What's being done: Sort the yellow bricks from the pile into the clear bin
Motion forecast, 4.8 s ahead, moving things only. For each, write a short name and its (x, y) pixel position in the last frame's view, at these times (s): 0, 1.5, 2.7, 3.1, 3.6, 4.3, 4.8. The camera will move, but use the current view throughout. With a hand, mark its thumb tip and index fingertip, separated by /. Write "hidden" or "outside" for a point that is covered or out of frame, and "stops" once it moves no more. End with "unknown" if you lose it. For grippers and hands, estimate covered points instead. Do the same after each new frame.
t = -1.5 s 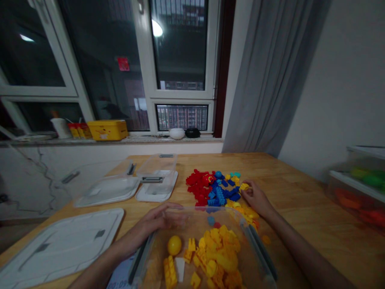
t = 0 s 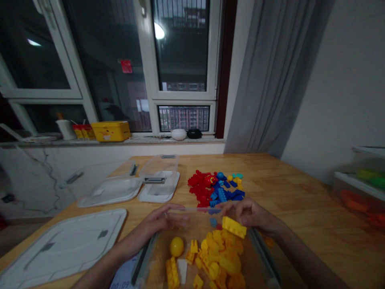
small thin yellow piece: hidden hidden hidden (248, 197) (248, 192) (239, 215) hidden

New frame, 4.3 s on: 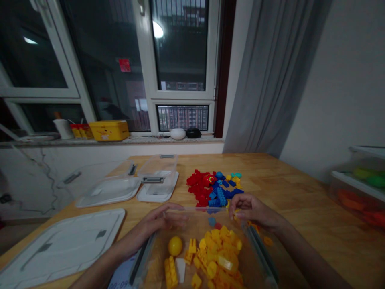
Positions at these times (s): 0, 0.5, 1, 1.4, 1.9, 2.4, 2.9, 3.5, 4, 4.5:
square yellow brick: hidden hidden hidden (237, 205) (237, 201) (232, 194) (231, 209) hidden hidden hidden
right hand: (235, 216)/(232, 213) (237, 188)/(234, 191) (230, 203)/(229, 200) (230, 203)/(230, 204) (233, 202)/(230, 203) (233, 194)/(230, 190) (231, 207)/(227, 206) (235, 190)/(233, 190) (235, 204)/(239, 208) (235, 197)/(235, 199)

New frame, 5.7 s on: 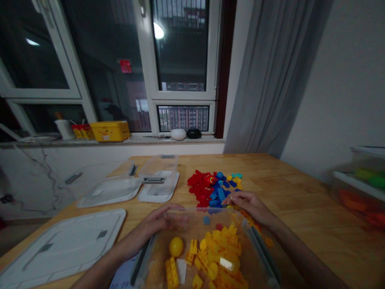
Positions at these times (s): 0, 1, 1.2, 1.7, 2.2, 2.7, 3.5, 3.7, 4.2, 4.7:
chunky yellow brick: hidden hidden hidden hidden hidden hidden (256, 214) (256, 214) (255, 211) (237, 202)
right hand: (230, 196)/(225, 202) (239, 230)/(239, 232) (245, 235)/(237, 235) (240, 226)/(237, 229) (234, 202)/(230, 202) (237, 222)/(226, 215) (244, 200)/(251, 206) (247, 206)/(254, 208) (251, 202)/(253, 203) (237, 195)/(230, 196)

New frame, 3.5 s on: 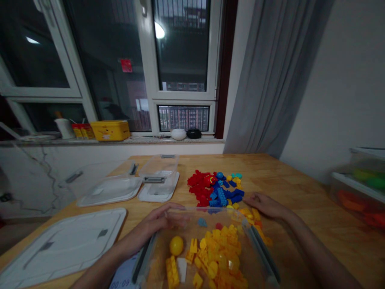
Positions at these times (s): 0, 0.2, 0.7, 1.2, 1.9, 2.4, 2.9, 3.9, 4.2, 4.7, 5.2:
chunky yellow brick: (256, 213) (256, 213) (255, 210) (237, 201) (236, 221) hidden hidden hidden hidden hidden hidden
round yellow piece: hidden hidden hidden hidden hidden hidden hidden (232, 202) (233, 190) (230, 215) (214, 233)
right hand: (244, 200)/(251, 206) (247, 206)/(254, 208) (250, 201)/(253, 203) (237, 195)/(230, 196) (241, 217)/(231, 212) (235, 192)/(233, 194) (230, 212)/(229, 207) (231, 205)/(230, 200) (235, 194)/(231, 189) (236, 220)/(226, 210) (234, 193)/(234, 194)

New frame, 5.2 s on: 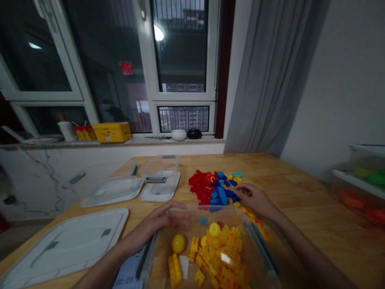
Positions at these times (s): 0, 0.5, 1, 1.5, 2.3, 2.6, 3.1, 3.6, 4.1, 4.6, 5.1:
small yellow brick: hidden hidden (232, 201) (230, 199) (226, 213) (226, 230) (226, 230) (226, 230) (226, 230) (226, 230) hidden
yellow flower-shaped piece: hidden hidden hidden hidden hidden hidden hidden hidden (231, 200) (227, 197) (227, 212)
right hand: (234, 192)/(234, 192) (234, 204)/(239, 208) (233, 201)/(236, 206) (231, 198)/(225, 198) (228, 210)/(220, 208) (227, 205)/(222, 203) (233, 196)/(231, 195) (234, 203)/(232, 203) (232, 195)/(231, 196) (230, 196)/(228, 196) (229, 208)/(229, 209)

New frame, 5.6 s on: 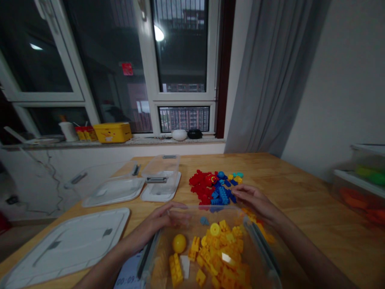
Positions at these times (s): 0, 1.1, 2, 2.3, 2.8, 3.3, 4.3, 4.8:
right hand: (234, 192)/(232, 193) (254, 211)/(263, 216) unknown

